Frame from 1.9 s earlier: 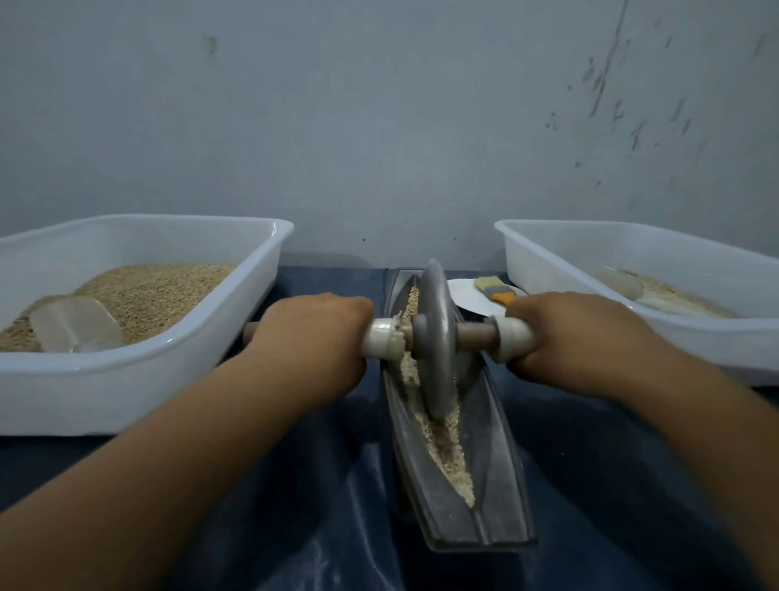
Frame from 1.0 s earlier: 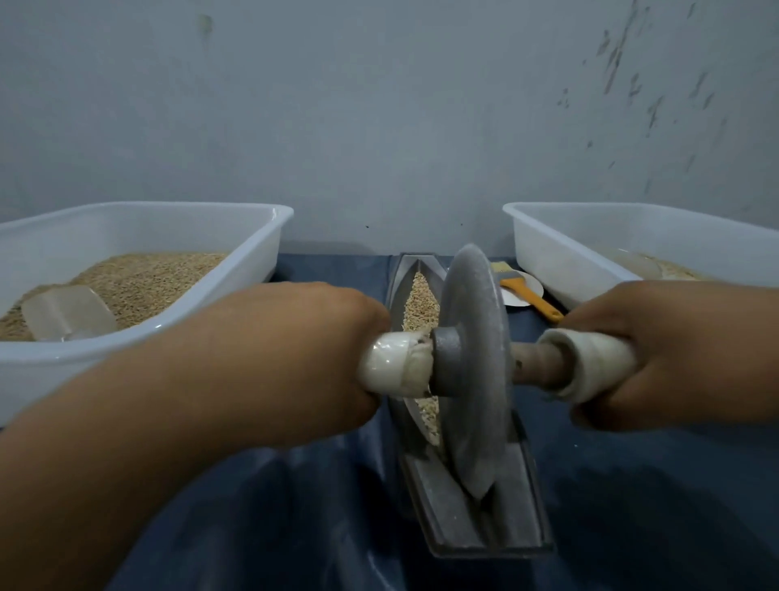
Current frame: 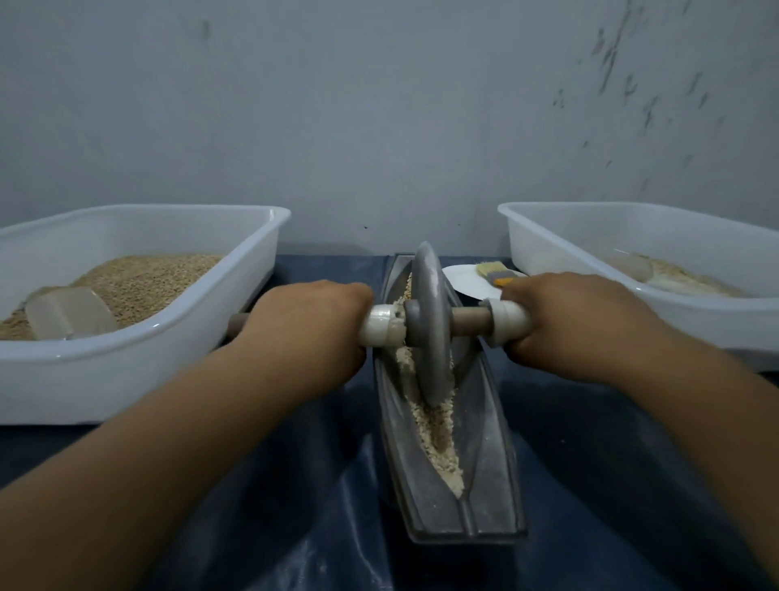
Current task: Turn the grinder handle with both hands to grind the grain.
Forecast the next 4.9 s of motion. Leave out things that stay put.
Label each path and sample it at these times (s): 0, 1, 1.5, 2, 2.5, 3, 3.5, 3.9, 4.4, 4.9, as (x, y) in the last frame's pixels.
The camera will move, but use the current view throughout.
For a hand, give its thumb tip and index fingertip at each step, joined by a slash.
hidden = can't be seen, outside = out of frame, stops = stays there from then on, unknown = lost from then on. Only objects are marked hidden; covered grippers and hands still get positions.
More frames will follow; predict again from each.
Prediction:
metal grinding wheel with axle handles: (430, 323) (442, 335) (452, 354) (455, 360) (444, 342) (425, 313) (432, 318) (459, 358) (442, 332) (430, 319)
left hand: (360, 333)/(359, 325) (362, 336)/(356, 325) (350, 378)/(344, 359) (355, 369)/(352, 354) (356, 346)/(353, 335) (360, 322)/(356, 314) (356, 324)/(349, 315) (340, 378)/(354, 349) (338, 354)/(338, 341) (349, 334)/(351, 325)
right hand: (516, 350)/(514, 334) (504, 358)/(507, 337) (532, 410)/(509, 360) (538, 419)/(518, 362) (529, 383)/(530, 357) (501, 329)/(500, 312) (498, 331)/(505, 312) (570, 429)/(538, 380) (529, 381)/(527, 350) (501, 327)/(504, 314)

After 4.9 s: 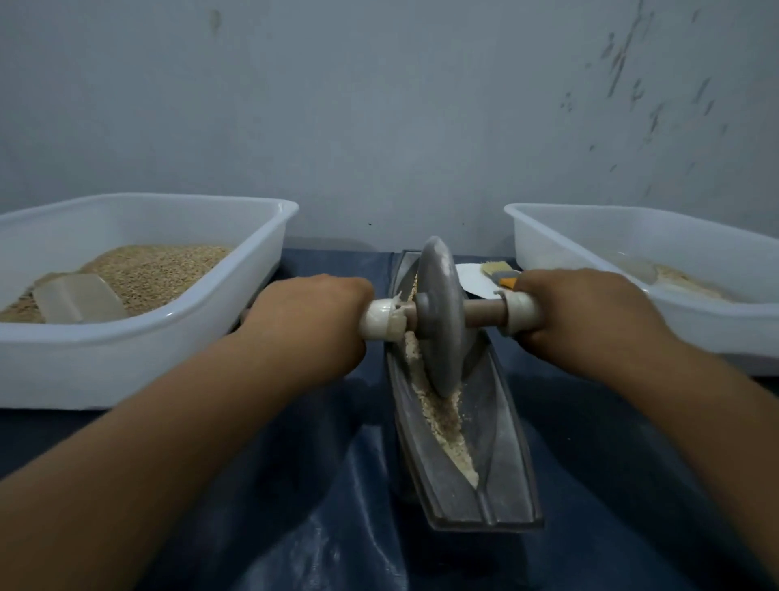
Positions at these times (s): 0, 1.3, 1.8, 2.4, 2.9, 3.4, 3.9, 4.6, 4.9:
metal grinding wheel with axle handles: (441, 314) (445, 323) (437, 310) (437, 314) (452, 330) (462, 349) (465, 352) (476, 355) (443, 308)
left hand: (360, 327)/(363, 318) (366, 327)/(364, 319) (372, 311)/(371, 304) (373, 316)/(373, 307) (372, 328)/(373, 321) (357, 362)/(359, 347) (356, 364)/(365, 347) (359, 378)/(367, 353) (376, 309)/(369, 299)
right hand: (511, 324)/(513, 312) (523, 364)/(525, 337) (507, 321)/(507, 305) (507, 326)/(507, 307) (515, 348)/(516, 326) (551, 403)/(528, 358) (577, 411)/(540, 362) (597, 423)/(544, 370) (508, 323)/(509, 303)

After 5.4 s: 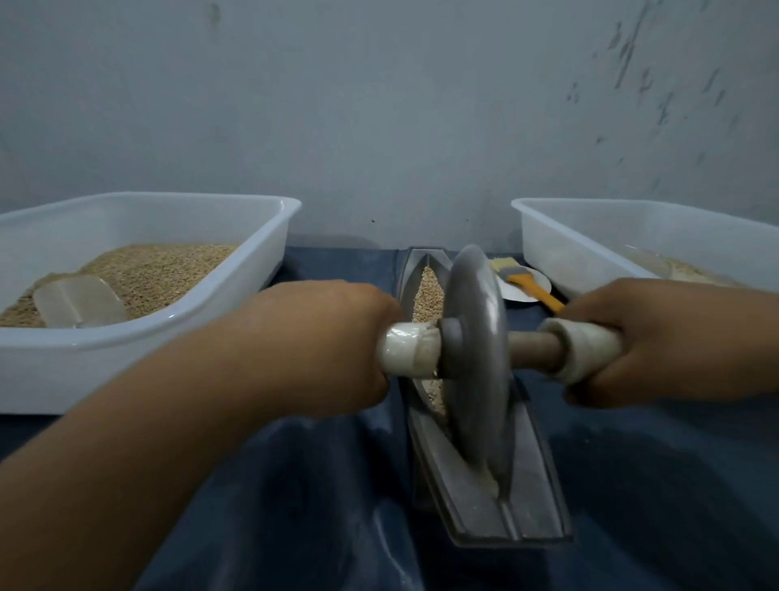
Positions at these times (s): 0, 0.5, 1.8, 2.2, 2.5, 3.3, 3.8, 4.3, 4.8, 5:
metal grinding wheel with axle handles: (476, 351) (476, 344) (472, 333) (450, 300) (468, 330) (486, 351) (470, 331) (449, 300) (462, 312) (448, 300)
left hand: (373, 369)/(374, 348) (378, 354)/(378, 340) (371, 346)/(368, 332) (371, 305)/(372, 294) (364, 338)/(370, 327) (362, 363)/(369, 345) (369, 337)/(367, 328) (372, 304)/(373, 294) (382, 313)/(379, 303) (372, 309)/(371, 300)
right hand: (577, 406)/(543, 361) (567, 399)/(547, 363) (545, 391)/(542, 360) (514, 311)/(511, 293) (551, 386)/(536, 351) (580, 414)/(546, 365) (546, 380)/(536, 349) (513, 323)/(517, 303) (519, 337)/(517, 312) (516, 312)/(516, 294)

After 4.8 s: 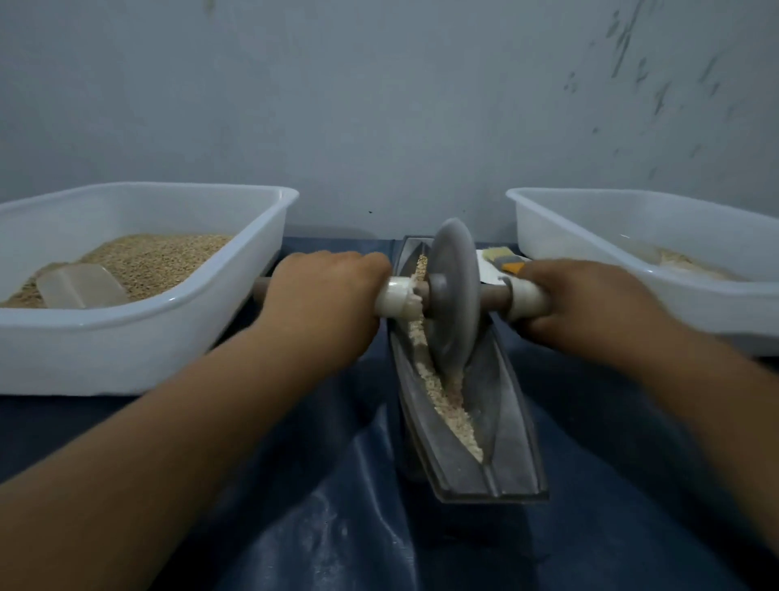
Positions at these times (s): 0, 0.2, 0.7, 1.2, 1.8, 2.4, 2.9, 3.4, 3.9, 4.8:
metal grinding wheel with axle handles: (454, 296) (441, 286) (451, 296) (476, 335) (468, 322) (458, 304) (444, 289) (457, 306) (469, 330) (443, 295)
left hand: (377, 298)/(373, 287) (367, 294)/(366, 285) (366, 299)/(367, 288) (348, 351)/(361, 329) (359, 326)/(357, 312) (365, 305)/(366, 296) (370, 291)/(369, 281) (366, 306)/(366, 300) (354, 340)/(358, 328) (368, 294)/(371, 284)
right hand: (510, 320)/(508, 297) (508, 297)/(508, 279) (516, 315)/(511, 293) (585, 403)/(541, 355) (549, 392)/(528, 345) (522, 344)/(526, 319) (501, 303)/(511, 284) (510, 332)/(516, 311) (551, 388)/(529, 349) (512, 313)/(509, 298)

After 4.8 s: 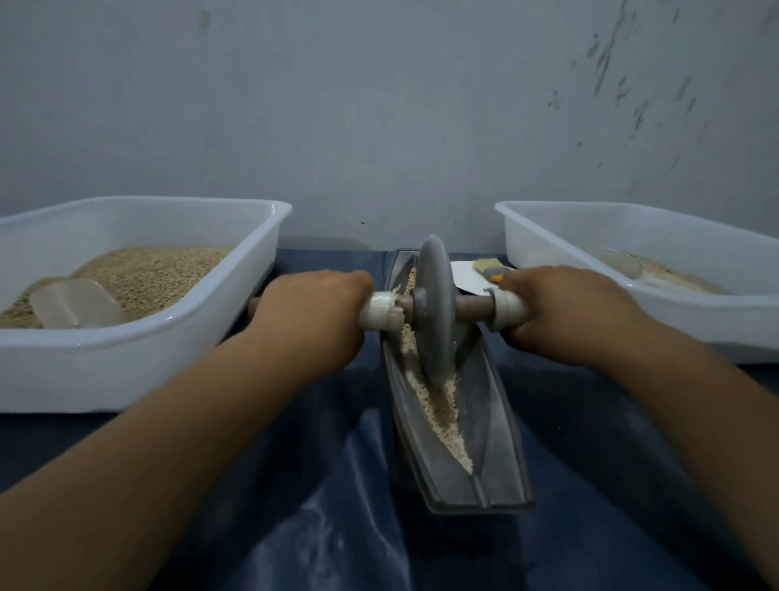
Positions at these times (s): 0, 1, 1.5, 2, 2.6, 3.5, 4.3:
metal grinding wheel with axle handles: (435, 308) (458, 339) (458, 335) (437, 304) (443, 301) (444, 325) (464, 348)
left hand: (361, 308)/(364, 299) (350, 346)/(352, 334) (349, 348)/(355, 335) (359, 301)/(357, 294) (363, 296)/(361, 286) (358, 338)/(360, 328) (349, 356)/(360, 340)
right hand: (501, 325)/(498, 310) (526, 390)/(520, 359) (537, 388)/(522, 360) (503, 317)/(502, 306) (499, 316)/(498, 302) (526, 370)/(518, 344) (555, 407)/(524, 361)

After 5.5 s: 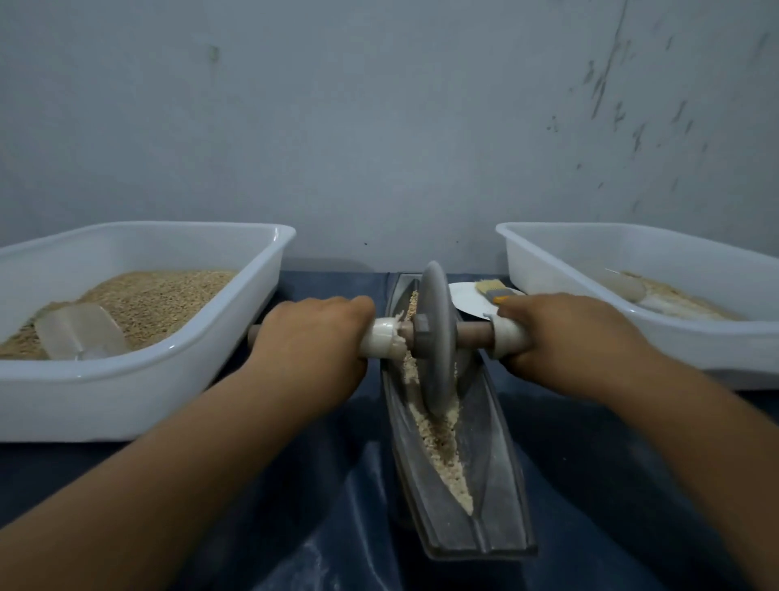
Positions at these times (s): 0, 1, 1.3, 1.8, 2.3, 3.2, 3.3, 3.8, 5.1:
metal grinding wheel with axle handles: (436, 336) (465, 380) (437, 326) (454, 358) (469, 379) (449, 340) (438, 331) (449, 353) (449, 359)
left hand: (367, 341)/(363, 331) (354, 397)/(363, 373) (350, 324)/(352, 318) (345, 355)/(346, 342) (332, 421)/(355, 386) (357, 336)/(355, 329) (356, 324)/(355, 320) (349, 350)/(351, 338) (351, 369)/(354, 351)
right hand: (506, 359)/(512, 346) (559, 442)/(517, 388) (499, 336)/(496, 320) (516, 390)/(513, 363) (583, 448)/(529, 387) (512, 368)/(514, 350) (509, 350)/(508, 335) (522, 382)/(520, 357) (526, 400)/(521, 368)

